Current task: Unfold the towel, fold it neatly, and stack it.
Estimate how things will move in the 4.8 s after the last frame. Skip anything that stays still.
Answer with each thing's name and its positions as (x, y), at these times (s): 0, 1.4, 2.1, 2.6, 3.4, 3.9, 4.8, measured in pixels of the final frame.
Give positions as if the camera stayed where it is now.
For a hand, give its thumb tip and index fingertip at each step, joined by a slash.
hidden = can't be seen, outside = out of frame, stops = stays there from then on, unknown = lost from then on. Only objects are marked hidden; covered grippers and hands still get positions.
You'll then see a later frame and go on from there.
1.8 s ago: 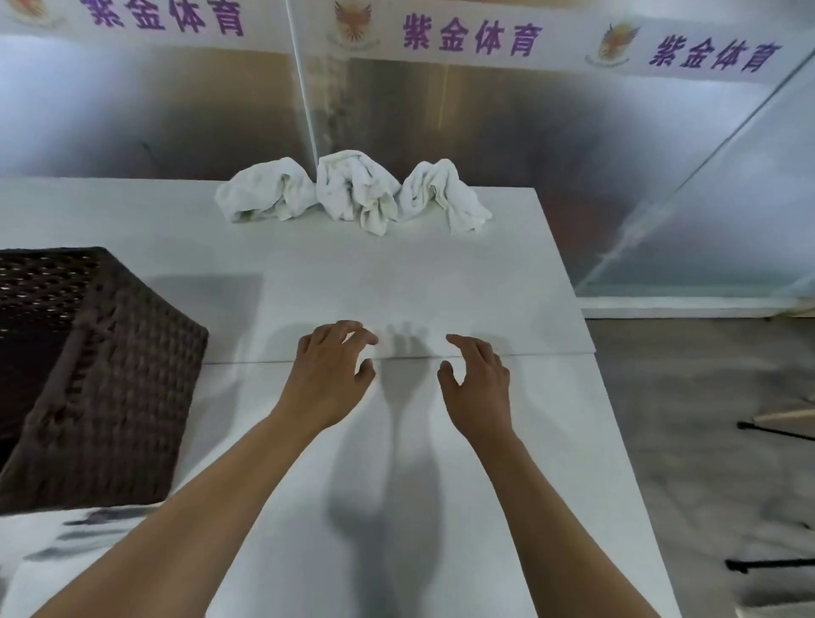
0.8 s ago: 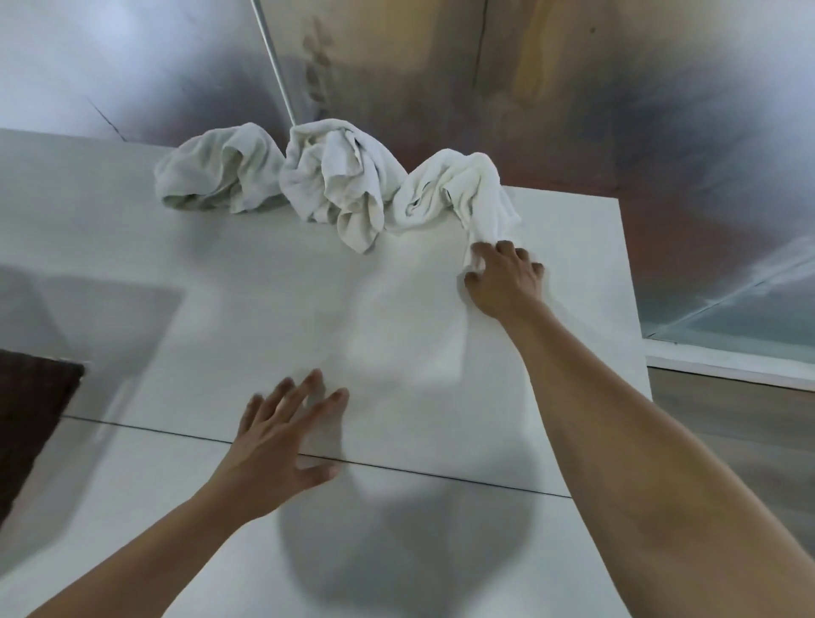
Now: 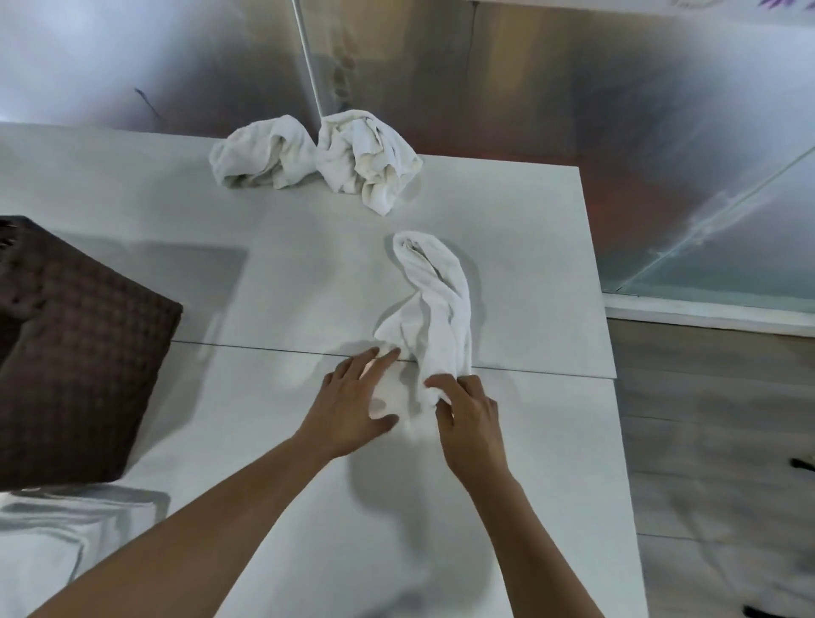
white towel with a label: (433, 306) outside outside (263, 497) outside outside outside
left hand: (396, 419)/(394, 350) outside unknown

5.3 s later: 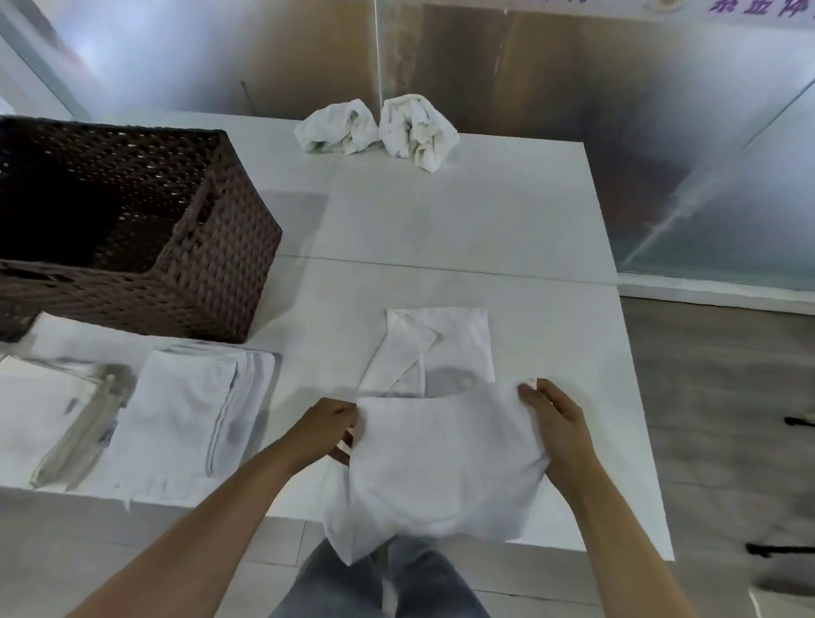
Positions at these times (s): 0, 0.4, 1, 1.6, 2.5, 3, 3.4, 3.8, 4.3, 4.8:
white towel with a label: (436, 433) (431, 418) (407, 406) (400, 392) (398, 387) (398, 408) (407, 432) (412, 486) (415, 455) (415, 428)
left hand: (353, 415)/(368, 435) (388, 399)/(400, 373) (379, 411)/(407, 362) (323, 381)/(323, 380) (330, 444)/(316, 410) (316, 473)/(298, 484) (308, 499)/(291, 518) (299, 554)/(289, 541) (325, 449)/(326, 433) (335, 377)/(324, 370)
right hand: (518, 390)/(524, 404) (497, 385)/(497, 392) (479, 378)/(480, 385) (484, 335)/(480, 338) (475, 395)/(484, 375) (488, 475)/(496, 484) (500, 530)/(499, 544) (516, 582)/(527, 565) (517, 455)/(529, 448) (504, 395)/(513, 391)

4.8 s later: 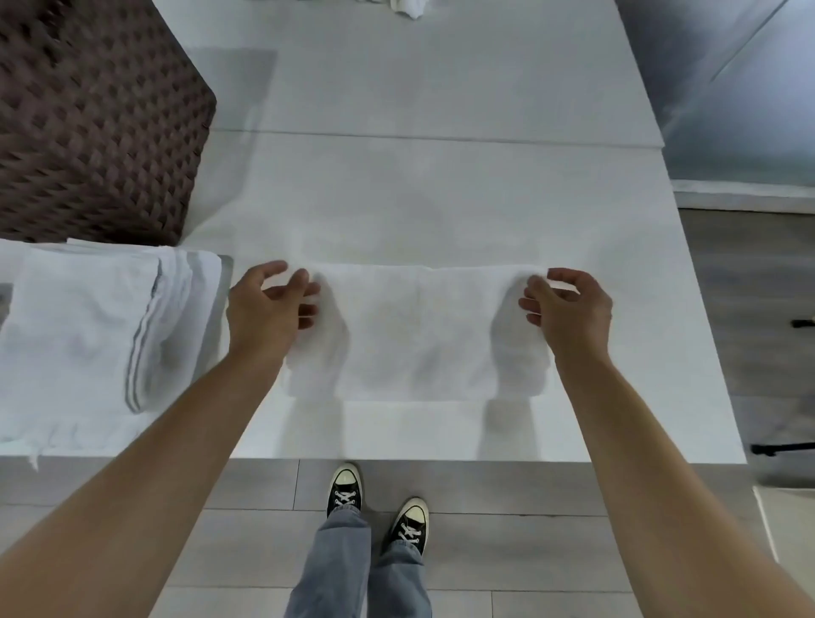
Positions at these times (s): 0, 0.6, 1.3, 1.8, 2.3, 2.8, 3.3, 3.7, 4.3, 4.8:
white towel with a label: (420, 331) (412, 329) (415, 341) (433, 378) (419, 363) (427, 358) (430, 429) (377, 431) (68, 370) outside
left hand: (303, 269)/(289, 264) (414, 405)/(402, 363) (378, 492)/(388, 407) (371, 426)/(368, 413) (369, 390)/(354, 354) (370, 365)/(350, 349) (368, 430)/(358, 430) (283, 459)/(272, 465) outside outside
right hand: (537, 278)/(548, 273) (492, 365)/(491, 349) (468, 471)/(456, 420) (471, 451)/(477, 421) (475, 356)/(472, 359) (474, 347)/(496, 352) (479, 427)/(480, 442) (435, 417)/(457, 454) (13, 317)/(13, 327) outside

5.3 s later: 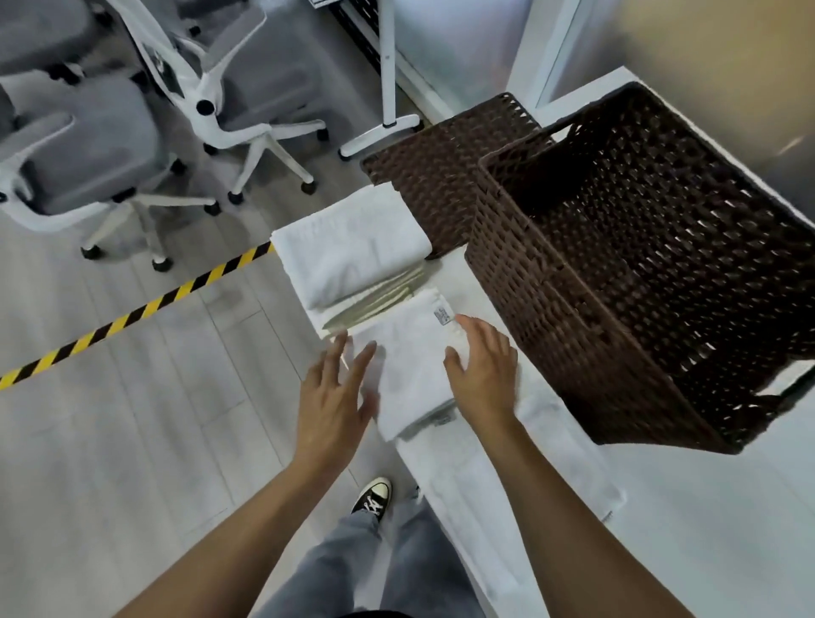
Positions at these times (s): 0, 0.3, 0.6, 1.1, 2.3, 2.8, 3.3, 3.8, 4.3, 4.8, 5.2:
left hand: (371, 395)/(368, 346) (371, 394)/(368, 357) (380, 390)/(378, 359) (476, 431)/(494, 406) outside outside outside outside outside outside outside
right hand: (450, 356)/(460, 321) (436, 380)/(445, 352) (444, 379)/(456, 341) (558, 462)/(585, 419) outside outside outside outside outside outside outside

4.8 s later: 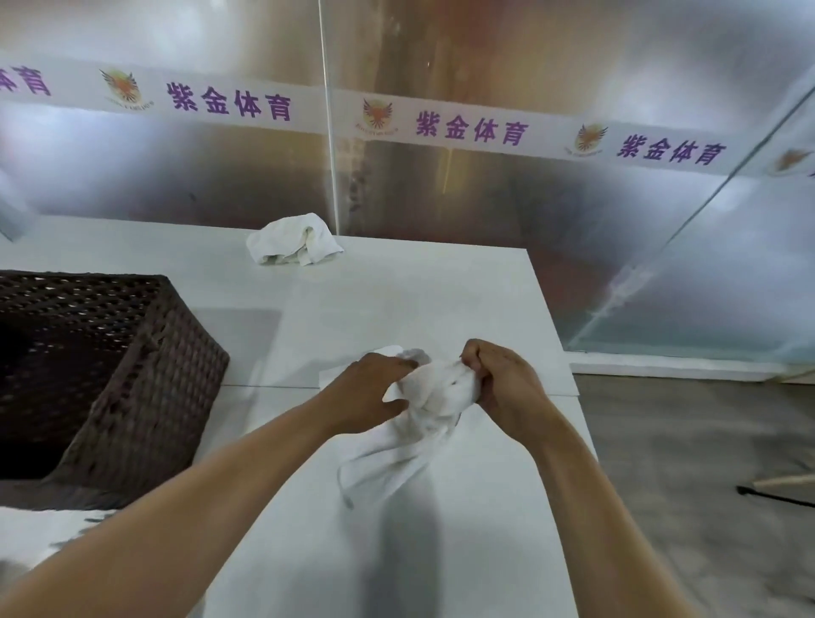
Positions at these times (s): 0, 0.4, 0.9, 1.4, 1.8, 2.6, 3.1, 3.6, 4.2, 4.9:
white towel with a label: (414, 414) (371, 475) (386, 525) (416, 480) (431, 343) (508, 222) (389, 569) outside (391, 577) (397, 499)
left hand: (407, 402)/(422, 380) (371, 370)/(347, 367) (244, 408)/(214, 414) (206, 304)/(169, 315) (252, 81)/(227, 80) (260, 142)/(245, 132) outside outside (229, 518)/(235, 510) (291, 393)/(293, 393)
right hand: (477, 367)/(482, 373) (505, 399)/(491, 378) (725, 370)/(698, 364) (786, 253)/(794, 235) (668, 93)/(682, 76) (762, 182)/(787, 168) (616, 590)/(594, 591) outside (560, 503)/(548, 507) (508, 404)/(501, 408)

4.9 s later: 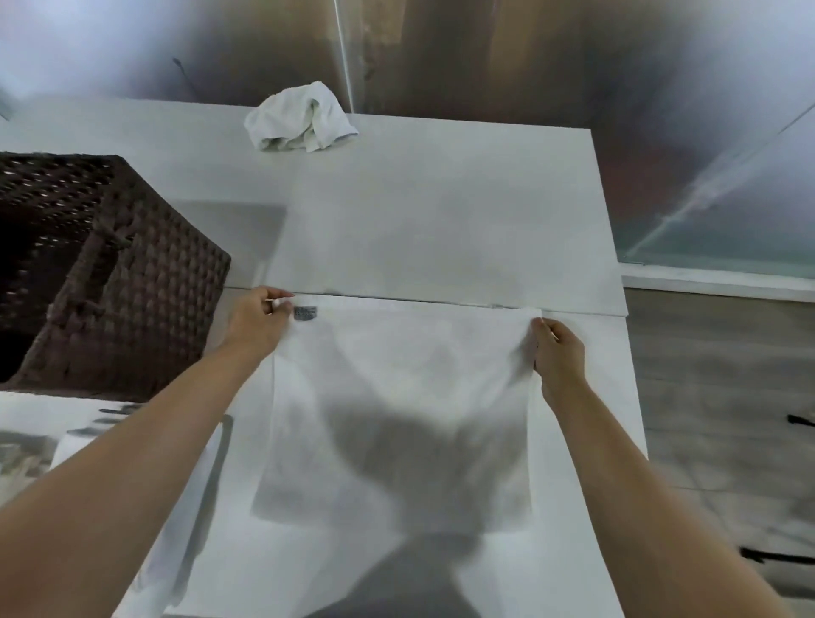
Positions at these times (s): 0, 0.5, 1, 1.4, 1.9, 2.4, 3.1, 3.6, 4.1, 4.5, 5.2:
white towel with a label: (401, 414) (401, 412) (400, 415) (394, 432) (379, 543) (372, 559) (400, 485) (397, 485) (400, 510) stops
left hand: (287, 300)/(290, 300) (295, 330)/(279, 311) (277, 501)/(272, 454) (260, 523)/(253, 534) outside (198, 600)/(206, 589) (289, 434)/(272, 415) (377, 577)/(381, 522) (366, 555)/(366, 499) outside/(361, 606) outside/(356, 587)
right hand: (537, 324)/(527, 328) (526, 344)/(530, 335) (517, 458)/(520, 436) (508, 526)/(517, 525) outside outside (528, 478)/(536, 461) (480, 527)/(480, 491) outside outside/(412, 605) outside/(417, 611)

